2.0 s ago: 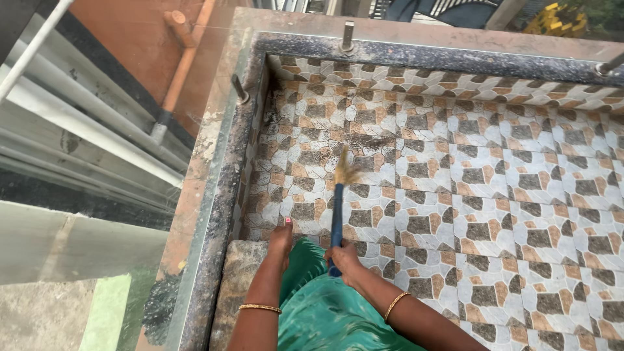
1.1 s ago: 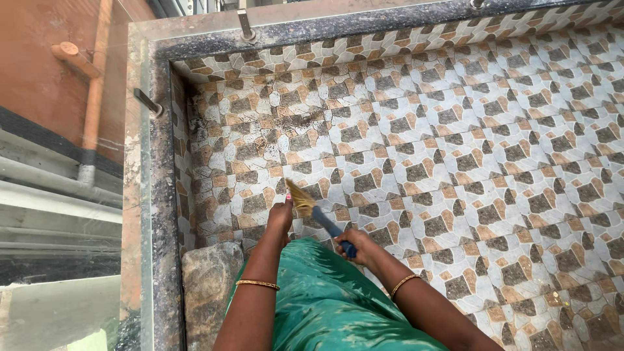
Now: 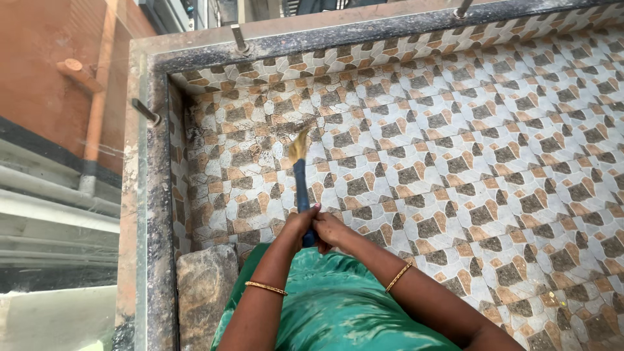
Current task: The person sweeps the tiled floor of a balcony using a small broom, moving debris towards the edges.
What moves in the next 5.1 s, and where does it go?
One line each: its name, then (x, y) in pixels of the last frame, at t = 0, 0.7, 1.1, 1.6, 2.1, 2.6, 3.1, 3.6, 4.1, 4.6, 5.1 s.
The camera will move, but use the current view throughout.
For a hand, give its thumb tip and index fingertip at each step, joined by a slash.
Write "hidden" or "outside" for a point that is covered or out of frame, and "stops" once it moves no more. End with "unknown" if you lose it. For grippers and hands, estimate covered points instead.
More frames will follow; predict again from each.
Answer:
small straw broom with blue handle: (299, 175) (270, 205) (233, 187) (249, 156) (247, 168) (228, 171) (215, 151) (198, 139) (294, 121) (213, 152) (273, 109)
left hand: (319, 207)/(318, 223) (277, 227)/(275, 231) (257, 208)/(253, 214) (256, 188)/(255, 193) (239, 203)/(237, 206) (236, 190)/(231, 193) (222, 172)/(216, 176) (213, 160)/(205, 166) (274, 149)/(271, 155) (230, 166)/(224, 170) (256, 132)/(254, 138)
right hand: (312, 216)/(310, 226) (342, 179)/(341, 178) (349, 173)/(348, 170) (336, 156)/(336, 156) (302, 122)/(302, 123) (311, 115)/(310, 116) (311, 114)/(311, 114) (333, 129)/(333, 130) (324, 149)/(326, 151) (318, 142)/(319, 145) (323, 132)/(325, 137)

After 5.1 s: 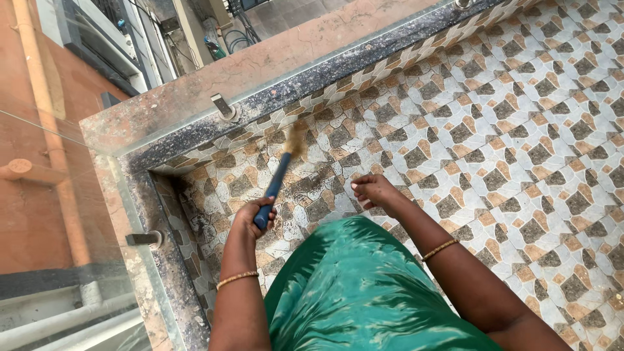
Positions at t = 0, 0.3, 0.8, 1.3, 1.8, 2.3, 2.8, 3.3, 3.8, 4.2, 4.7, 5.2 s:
small straw broom with blue handle: (283, 166) (260, 193) (272, 160) (309, 203) (342, 161) (360, 221) (344, 154) (407, 169) (336, 162) (380, 166) (355, 170) (334, 159)
left hand: (272, 198)/(271, 204) (271, 207)/(269, 212) (269, 196)/(269, 202) (304, 219)/(306, 222) (312, 183)/(316, 185) (294, 182)/(293, 183) (318, 173)/(314, 173) (318, 174)/(314, 175) (319, 157)/(316, 158) (322, 145)/(320, 148) (340, 128)/(340, 132) (337, 119)/(336, 124)
right hand: (354, 187)/(353, 188) (350, 171)/(349, 170) (356, 179)/(356, 181) (354, 197)/(355, 197) (335, 201)/(339, 203) (378, 222)/(377, 227) (351, 192)/(353, 193) (406, 191)/(407, 193) (341, 200)/(344, 201) (378, 190)/(381, 192) (373, 189)/(376, 192) (352, 181)/(352, 185)

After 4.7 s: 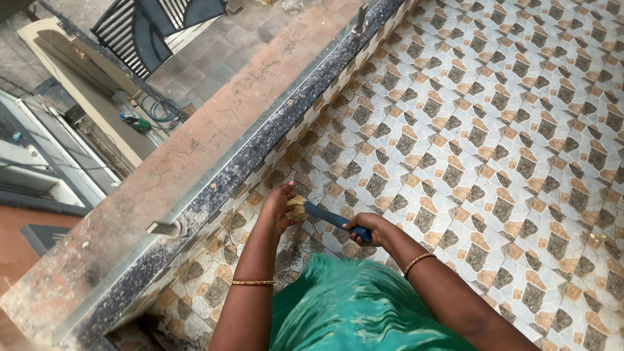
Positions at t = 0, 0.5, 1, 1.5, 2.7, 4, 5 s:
small straw broom with blue handle: (321, 213) (297, 210) (323, 160) (348, 158) (363, 190) (317, 180) (407, 179)
left hand: (291, 183)/(293, 184) (286, 175)/(287, 176) (258, 181)/(256, 183) (276, 174)/(277, 174) (301, 156)/(300, 159) (266, 166)/(263, 171) (353, 137)/(348, 140)
right hand: (344, 226)/(349, 228) (321, 227)/(324, 229) (330, 192)/(332, 194) (348, 189)/(351, 191) (386, 205)/(388, 209) (336, 199)/(339, 202) (414, 200)/(417, 205)

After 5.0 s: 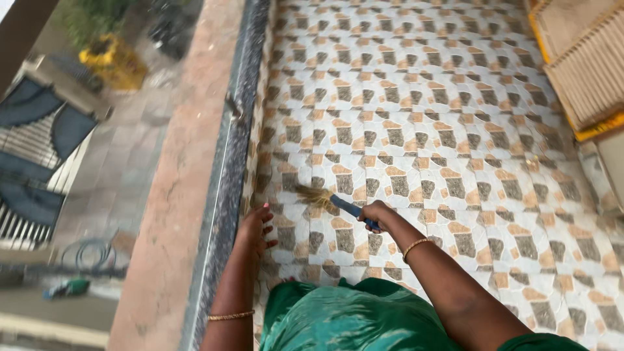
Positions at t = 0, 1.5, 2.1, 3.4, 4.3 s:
small straw broom with blue handle: (340, 203) (448, 247) (397, 228) (427, 259) (499, 270)
left hand: (267, 205)/(266, 206) (369, 218)/(364, 217) (388, 214)/(379, 207) (399, 213)/(388, 207) (440, 220)/(428, 214)
right hand: (357, 218)/(361, 220) (423, 295)/(432, 294) (401, 275)/(402, 275) (426, 304)/(429, 307) (469, 307)/(478, 306)

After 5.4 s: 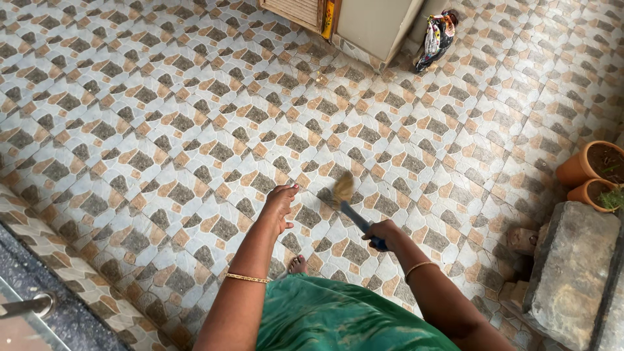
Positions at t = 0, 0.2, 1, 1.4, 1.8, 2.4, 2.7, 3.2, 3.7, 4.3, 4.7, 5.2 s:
small straw broom with blue handle: (350, 213) (352, 177) (350, 160) (350, 180) (368, 141) (381, 119) (373, 146) (395, 108) (360, 119) (340, 119) (332, 164) (359, 123)
left hand: (298, 187)/(290, 187) (307, 172)/(298, 172) (303, 164)/(299, 166) (300, 158)/(293, 161) (305, 147)/(296, 151) (314, 130)/(303, 135) (324, 133)/(310, 135) (331, 126)/(319, 127) (316, 120)/(310, 123) (309, 124)/(306, 129) (312, 126)/(306, 131) (311, 131)/(304, 134)
right hand: (366, 237)/(372, 237) (386, 214)/(386, 208) (376, 194)/(377, 193) (367, 197)/(370, 199) (374, 167)/(380, 169) (391, 147)/(395, 148) (378, 159)/(381, 158) (406, 134)/(410, 135) (392, 146)/(391, 141) (369, 149)/(368, 142) (350, 177)/(354, 176) (367, 149)/(369, 150)

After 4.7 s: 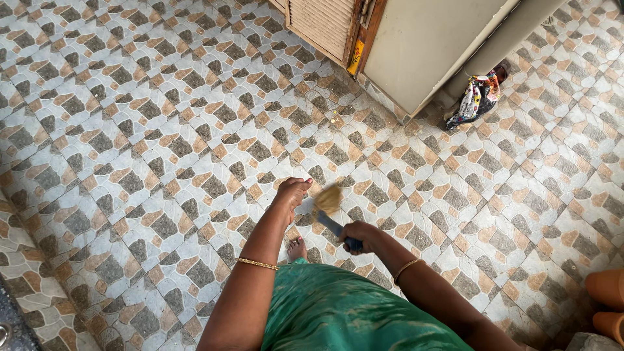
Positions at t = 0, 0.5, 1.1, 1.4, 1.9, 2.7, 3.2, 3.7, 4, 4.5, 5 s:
small straw broom with blue handle: (328, 220) (366, 183) (370, 184) (358, 172) (382, 180) (347, 140) (303, 126) (275, 152) (315, 139) (268, 165) (276, 187)
left hand: (312, 182)/(306, 182) (311, 185)/(304, 183) (314, 185)/(305, 185) (317, 179)/(310, 180) (289, 167)/(285, 167) (238, 172)/(235, 178) (226, 162)/(227, 168) (221, 175)/(223, 179) (210, 179)/(215, 185) (193, 194)/(198, 200) (190, 197)/(199, 203)
right hand: (343, 241)/(348, 239) (368, 213)/(371, 213) (375, 216)/(378, 215) (385, 214)/(388, 203) (379, 191)/(384, 191) (353, 166)/(356, 165) (326, 149)/(328, 148) (312, 167)/(313, 168) (320, 163)/(324, 161) (299, 182)/(301, 182) (283, 196)/(287, 195)

